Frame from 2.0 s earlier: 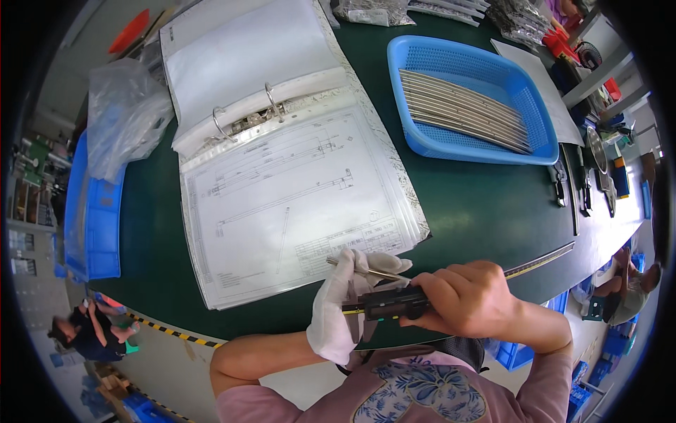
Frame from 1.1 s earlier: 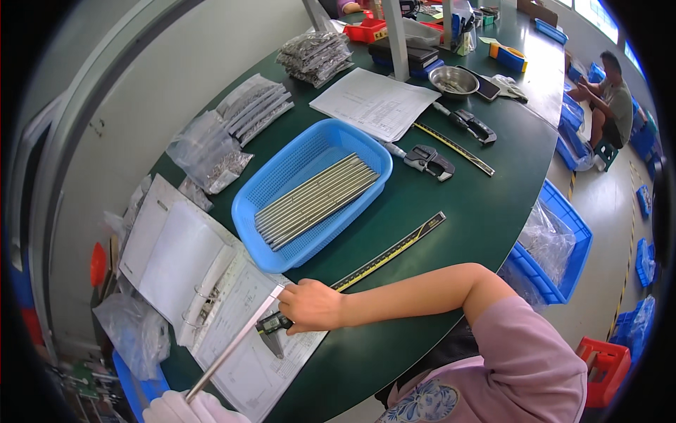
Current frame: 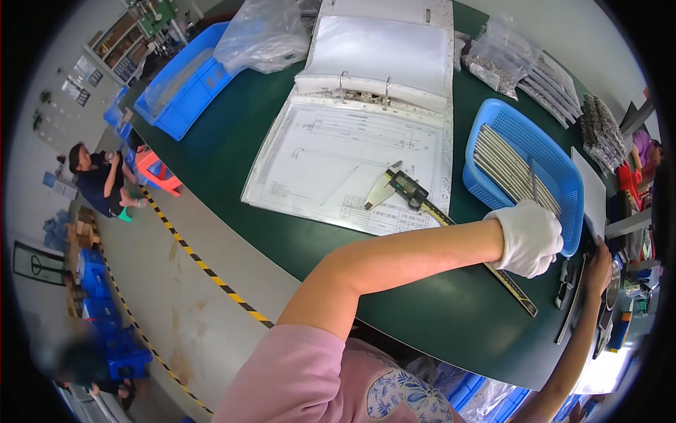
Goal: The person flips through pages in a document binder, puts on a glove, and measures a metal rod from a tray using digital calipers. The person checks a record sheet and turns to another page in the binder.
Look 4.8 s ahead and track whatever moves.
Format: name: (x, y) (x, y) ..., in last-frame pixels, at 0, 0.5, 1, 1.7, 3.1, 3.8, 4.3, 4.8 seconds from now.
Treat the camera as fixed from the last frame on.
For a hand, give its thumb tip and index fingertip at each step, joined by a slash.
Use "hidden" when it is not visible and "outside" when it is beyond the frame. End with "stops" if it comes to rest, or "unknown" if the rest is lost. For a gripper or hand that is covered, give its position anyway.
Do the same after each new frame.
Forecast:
metal rod: (534, 194) (532, 212) hidden hidden hidden hidden hidden hidden
handwritten record sheet: (591, 194) (597, 172) (533, 180) (476, 214) (466, 213) stops
left hand: (545, 260)/(539, 249) (551, 156)/(534, 154) (515, 177)/(511, 180) (412, 185)/(422, 166) (393, 187)/(405, 172) stops
right hand: (599, 251)/(601, 237) (610, 203)/(611, 180) (512, 216)/(521, 203) (542, 287)/(555, 260) (537, 295)/(547, 265) stops

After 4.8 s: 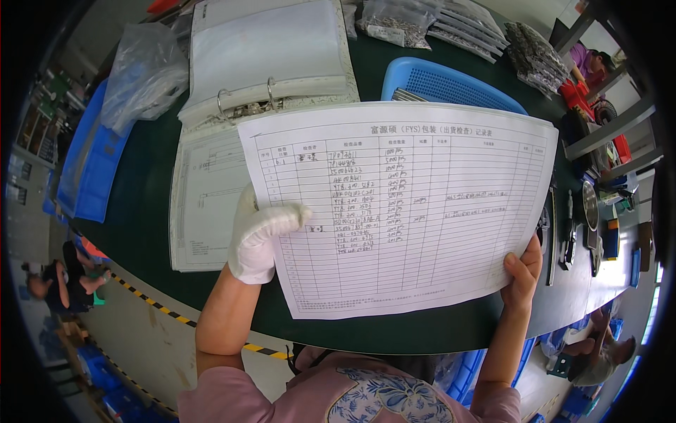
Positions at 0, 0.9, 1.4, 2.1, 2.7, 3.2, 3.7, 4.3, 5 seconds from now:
handwritten record sheet: (399, 207) (396, 209) (397, 209) (398, 207) (396, 208) (396, 207) (396, 206) (579, 147) (546, 136)
left hand: (296, 216)/(312, 189) (296, 213)/(310, 189) (296, 212)/(309, 185) (297, 211)/(309, 182) (296, 210)/(311, 181) (289, 221)/(309, 185) (290, 215)/(306, 169) (180, 154)/(201, 120) (195, 148)/(219, 123)

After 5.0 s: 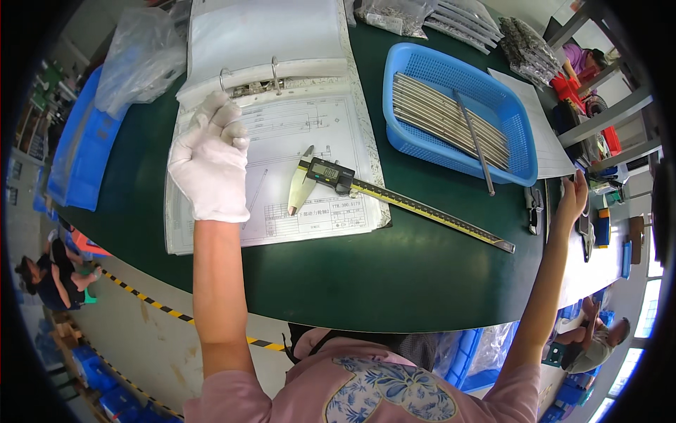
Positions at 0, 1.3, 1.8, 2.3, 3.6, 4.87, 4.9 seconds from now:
digital caliper: (396, 199) (550, 160) (544, 157) (543, 162) (540, 191) stops
sleeved page with red stamp: (266, 30) (266, 30) (266, 30) (266, 30) (228, 121) (254, 159) (253, 159)
left hand: (197, 122)/(222, 99) (175, 77)/(174, 80) (208, 77)/(197, 80) (194, 87)/(192, 81) (150, 97)/(182, 90) (191, 122)/(200, 126) (191, 122)/(200, 126)
right hand: (565, 176)/(571, 173) (556, 233)/(560, 231) (551, 199)/(553, 201) (554, 194)/(558, 196) (339, 95)/(313, 71) (399, 195)/(379, 173) (399, 194)/(379, 173)

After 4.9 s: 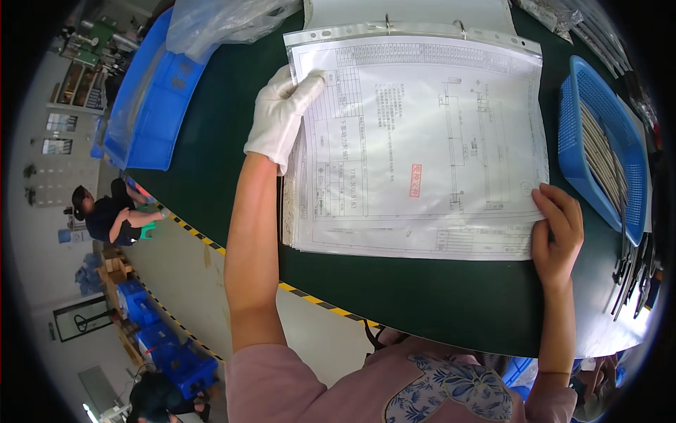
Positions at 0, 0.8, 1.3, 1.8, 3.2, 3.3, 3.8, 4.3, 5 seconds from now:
sleeved page with red stamp: (417, 143) (417, 137) (423, 23) outside stops
sleeved shaft drawing page: (423, 241) (423, 241) (423, 241) (423, 241) (454, 98) (453, 85) (436, 69) (404, 103) (415, 116)
left hand: (323, 74)/(328, 80) (316, 72)/(322, 73) (228, 73)/(283, 87) outside (242, 124)/(252, 61) (150, 101)/(213, 91) (266, 53)/(281, 40) (292, 95)/(304, 72) (315, 89)/(315, 84)

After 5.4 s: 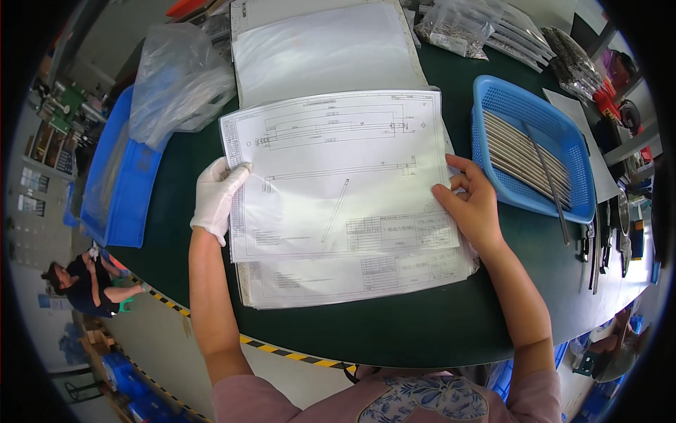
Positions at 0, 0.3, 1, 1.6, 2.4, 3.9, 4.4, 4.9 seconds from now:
sleeved shaft drawing page: (338, 174) (338, 174) (336, 165) (334, 131) (333, 133) (342, 154) (354, 178) (359, 184)
left hand: (248, 165)/(249, 162) (244, 162)/(246, 162) (223, 165)/(244, 162) (218, 153)/(233, 152) (215, 152)/(237, 165) (205, 165)/(233, 158) (225, 172)/(244, 186) (255, 181)/(255, 174)
right hand: (436, 191)/(444, 162) (436, 196)/(443, 165) (461, 173)/(449, 158) (451, 185)/(440, 177) (443, 198)/(435, 188) outside outside outside

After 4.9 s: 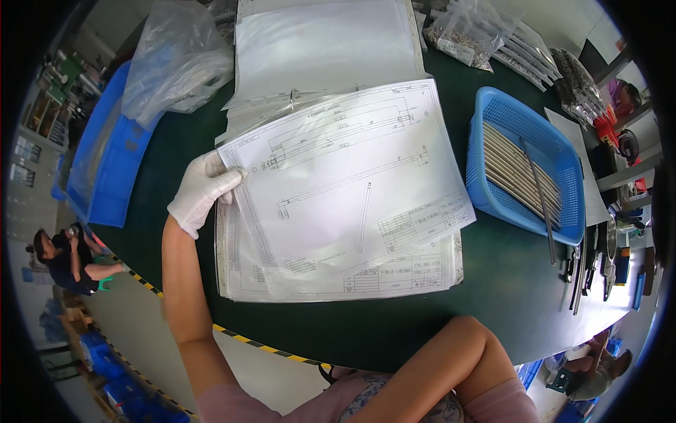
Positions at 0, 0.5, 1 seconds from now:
sleeved shaft drawing page: (349, 182) (345, 189) (332, 217)
left hand: (242, 169)/(243, 162) (238, 173)/(239, 173) (263, 175)/(258, 129)
right hand: outside (375, 282)/(383, 226) (374, 319)/(369, 271)

